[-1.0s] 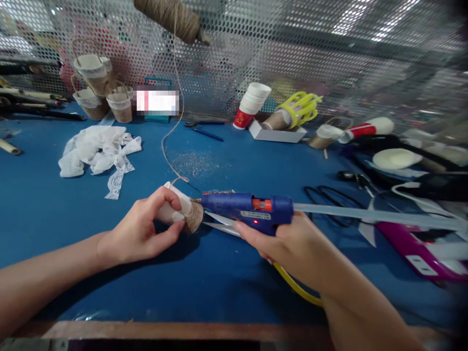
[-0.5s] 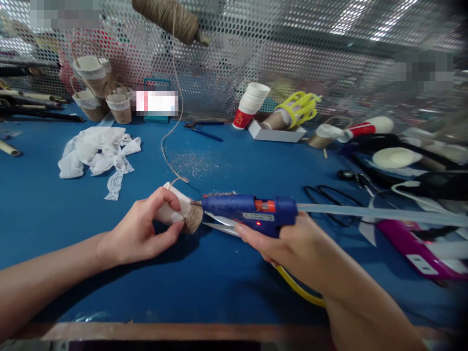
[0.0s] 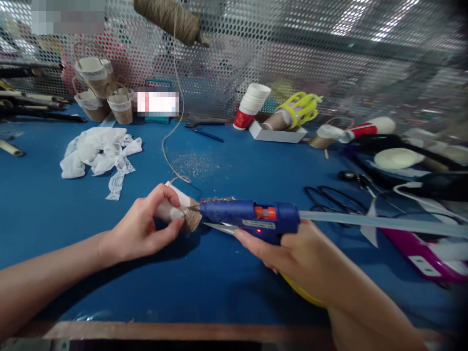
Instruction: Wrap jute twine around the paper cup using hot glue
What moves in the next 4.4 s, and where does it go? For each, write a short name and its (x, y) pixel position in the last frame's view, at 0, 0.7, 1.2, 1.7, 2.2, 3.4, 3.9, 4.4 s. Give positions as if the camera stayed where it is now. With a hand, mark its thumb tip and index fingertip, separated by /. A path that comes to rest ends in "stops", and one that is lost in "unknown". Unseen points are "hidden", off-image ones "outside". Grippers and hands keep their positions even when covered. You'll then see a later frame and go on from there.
white paper cup partly wrapped in twine: (181, 208) (180, 207) (183, 209) (183, 210) (182, 209) (181, 204) (185, 219) (186, 228)
blue hot glue gun: (254, 218) (255, 223) (254, 212) (255, 210) (257, 211) (241, 167) (243, 181) (243, 181)
jute twine strand: (163, 148) (163, 148) (163, 148) (163, 148) (163, 148) (163, 148) (159, 149) (213, 149)
left hand: (180, 220)/(176, 208) (181, 219)/(177, 208) (178, 223)/(178, 214) (177, 222)/(178, 214) (178, 222)/(177, 213) (177, 218)/(176, 209) (183, 236)/(187, 240) (186, 235)/(185, 209)
right hand: (239, 234)/(256, 253) (237, 239)/(249, 257) (235, 224)/(256, 237) (233, 223)/(263, 243) (235, 225)/(260, 245) (235, 170)/(236, 169) (172, 183)/(176, 201) (225, 165)/(227, 173)

